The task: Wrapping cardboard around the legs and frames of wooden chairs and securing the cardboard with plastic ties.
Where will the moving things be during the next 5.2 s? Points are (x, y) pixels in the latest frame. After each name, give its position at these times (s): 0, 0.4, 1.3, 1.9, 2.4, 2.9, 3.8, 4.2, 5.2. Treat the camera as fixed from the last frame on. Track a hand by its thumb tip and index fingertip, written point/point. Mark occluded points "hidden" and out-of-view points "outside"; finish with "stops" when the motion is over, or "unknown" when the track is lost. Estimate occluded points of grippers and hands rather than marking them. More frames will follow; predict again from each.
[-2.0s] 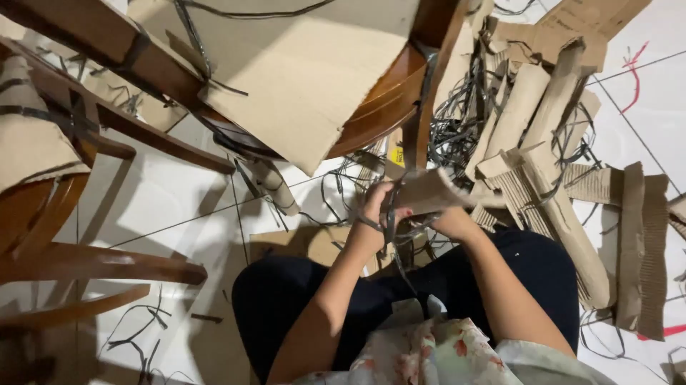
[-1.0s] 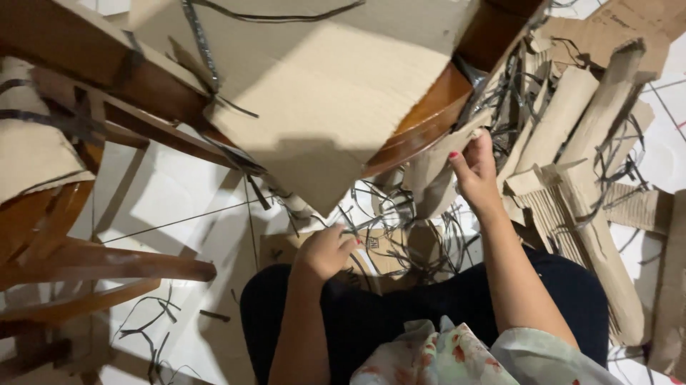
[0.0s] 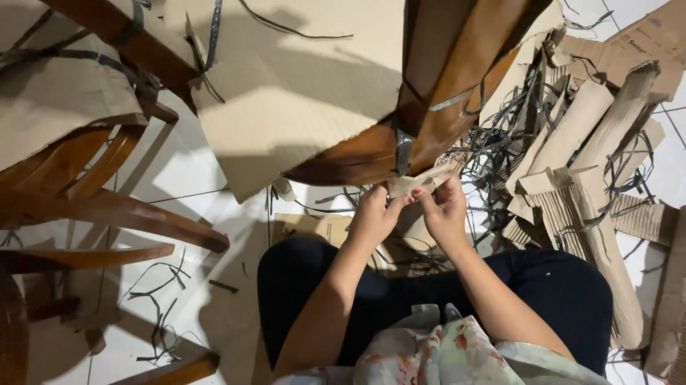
curved brown cardboard piece: (418, 188) (417, 201) (411, 201) (349, 237) (356, 233) (383, 235) (416, 229) (412, 207) (419, 186)
black plastic tie: hidden hidden hidden hidden (450, 242) (455, 218) (470, 196) (485, 179) (427, 202)
left hand: (412, 197)/(390, 198) (397, 197)/(378, 194) (394, 202)/(382, 193) (321, 227)/(315, 228) (329, 221)/(326, 222) (355, 224)/(352, 226) (390, 217)/(388, 221) (386, 200)/(388, 207) (424, 207)/(422, 208)
right hand: (418, 186)/(431, 181) (427, 190)/(449, 188) (453, 222)/(455, 208) (392, 267)/(391, 235) (468, 245)/(465, 247) (450, 221)/(455, 207) (479, 173)/(472, 177) (492, 180)/(484, 178) (414, 209)/(416, 214)

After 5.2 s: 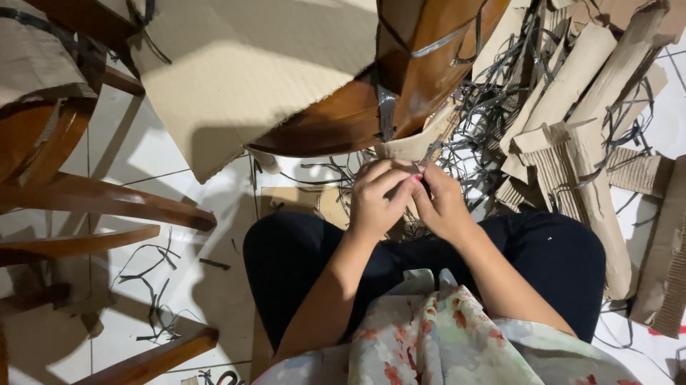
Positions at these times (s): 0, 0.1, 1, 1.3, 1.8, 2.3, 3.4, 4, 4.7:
curved brown cardboard piece: (411, 152) (410, 152) (400, 164) (402, 165) (418, 163) (402, 169) (407, 161) (404, 160) (401, 162)
black plastic tie: (420, 168) (410, 175) (434, 144) (380, 195) (411, 188) (384, 184) (371, 164) (371, 161) (351, 192)
left hand: (417, 174)/(415, 175) (410, 166)/(413, 170) (340, 156)/(354, 163) (336, 158)/(346, 166) (409, 195)/(400, 173) (377, 170)/(384, 171) (395, 168)/(371, 155) (391, 154)/(383, 133) (363, 178)/(373, 173)
right hand: (407, 176)/(409, 182) (402, 183)/(406, 187) (465, 156)/(469, 150) (402, 219)/(390, 198) (412, 199)/(412, 196) (422, 183)/(420, 177) (445, 129)/(445, 127) (391, 163)/(401, 141) (382, 159)/(403, 138)

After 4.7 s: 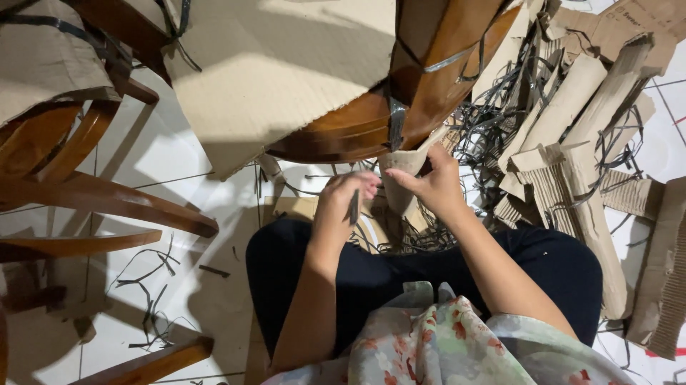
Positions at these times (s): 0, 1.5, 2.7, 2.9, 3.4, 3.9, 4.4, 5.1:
black plastic tie: (356, 200) (434, 177) (430, 179) (428, 181) (415, 176) (404, 181) (413, 175) (406, 172)
left hand: (368, 187)/(378, 183) (417, 169)/(420, 174) (420, 173)/(424, 169) (417, 173)/(421, 173) (413, 184)/(405, 169) (399, 177)/(395, 174) (419, 182)/(413, 183) (372, 168)/(386, 183)
right hand: (386, 170)/(407, 152) (434, 155)/(415, 138) (432, 178)/(428, 179) (430, 178)/(424, 184) (420, 171)/(422, 172) (416, 179)/(415, 177) (421, 177)/(419, 183) (420, 189)/(421, 193)

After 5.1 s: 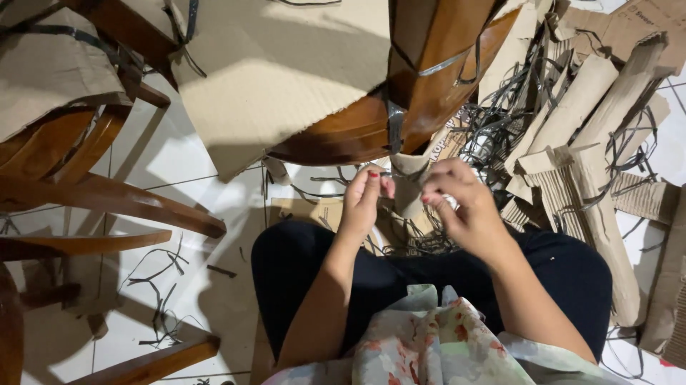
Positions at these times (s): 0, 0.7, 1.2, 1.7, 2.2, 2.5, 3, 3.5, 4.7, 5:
left hand: (374, 171)/(388, 186) (347, 166)/(360, 181) (396, 171)/(389, 163) (406, 169)/(405, 179) (404, 181)/(400, 184) (401, 175)/(406, 174) (396, 178)/(399, 172) (403, 194)/(406, 177) (404, 180)/(399, 167) (400, 180)/(392, 177)
right hand: (420, 193)/(422, 197) (421, 176)/(426, 186) (414, 178)/(419, 185) (422, 195)/(430, 202) (402, 191)/(400, 182) (419, 182)/(414, 184) (409, 184)/(411, 180) (420, 185)/(410, 179) (403, 186)/(406, 180) (403, 188)/(407, 182)

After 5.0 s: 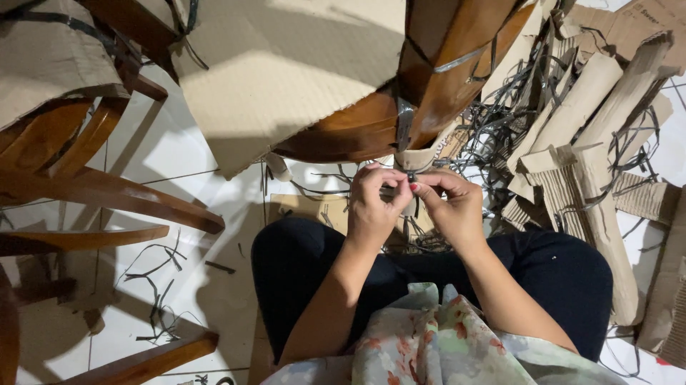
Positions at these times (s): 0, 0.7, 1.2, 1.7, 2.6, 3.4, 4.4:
black plastic tie: hidden hidden hidden (439, 206) (455, 203) (487, 179) (427, 177)
left hand: (405, 175)/(397, 172) (382, 162)/(378, 178) (395, 237)/(390, 228) (396, 232)/(396, 226) (430, 206)/(432, 202) (382, 218)/(379, 221) (377, 184)/(388, 175)
right hand: (407, 184)/(412, 178) (420, 181)/(422, 181) (460, 217)/(463, 217) (438, 217)/(448, 215) (460, 200)/(456, 197) (490, 169)/(490, 166) (435, 170)/(432, 168)

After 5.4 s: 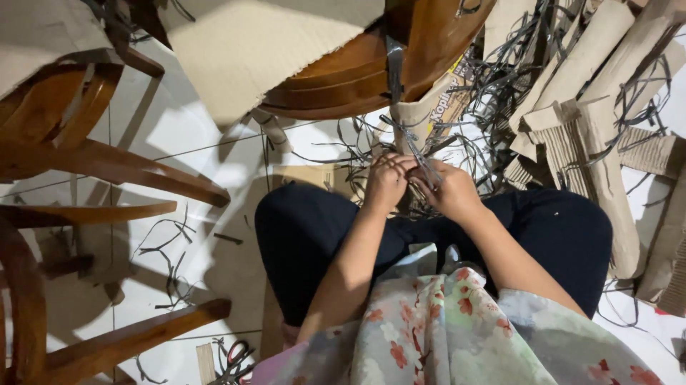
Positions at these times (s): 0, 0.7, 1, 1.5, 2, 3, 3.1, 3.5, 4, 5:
black plastic tie: (411, 171) (401, 161) (396, 159) (397, 157) (404, 159) (408, 160) (407, 160) (407, 162) (407, 162) (398, 157)
left hand: (407, 168)/(418, 165) (399, 160)/(404, 159) (394, 157)/(397, 156) (395, 166)/(387, 156) (405, 160)/(399, 157) (413, 162)/(409, 161) (410, 162)/(406, 161) (404, 166)/(400, 159) (403, 158)/(407, 161) (365, 137)/(370, 142)
right hand: (416, 180)/(419, 179) (418, 167)/(415, 165) (414, 166)/(414, 167) (420, 161)/(415, 162) (415, 169)/(405, 164) (410, 157)/(413, 159) (412, 159)/(415, 161) (410, 169)/(411, 166) (412, 168)/(411, 169) (425, 159)/(430, 161)

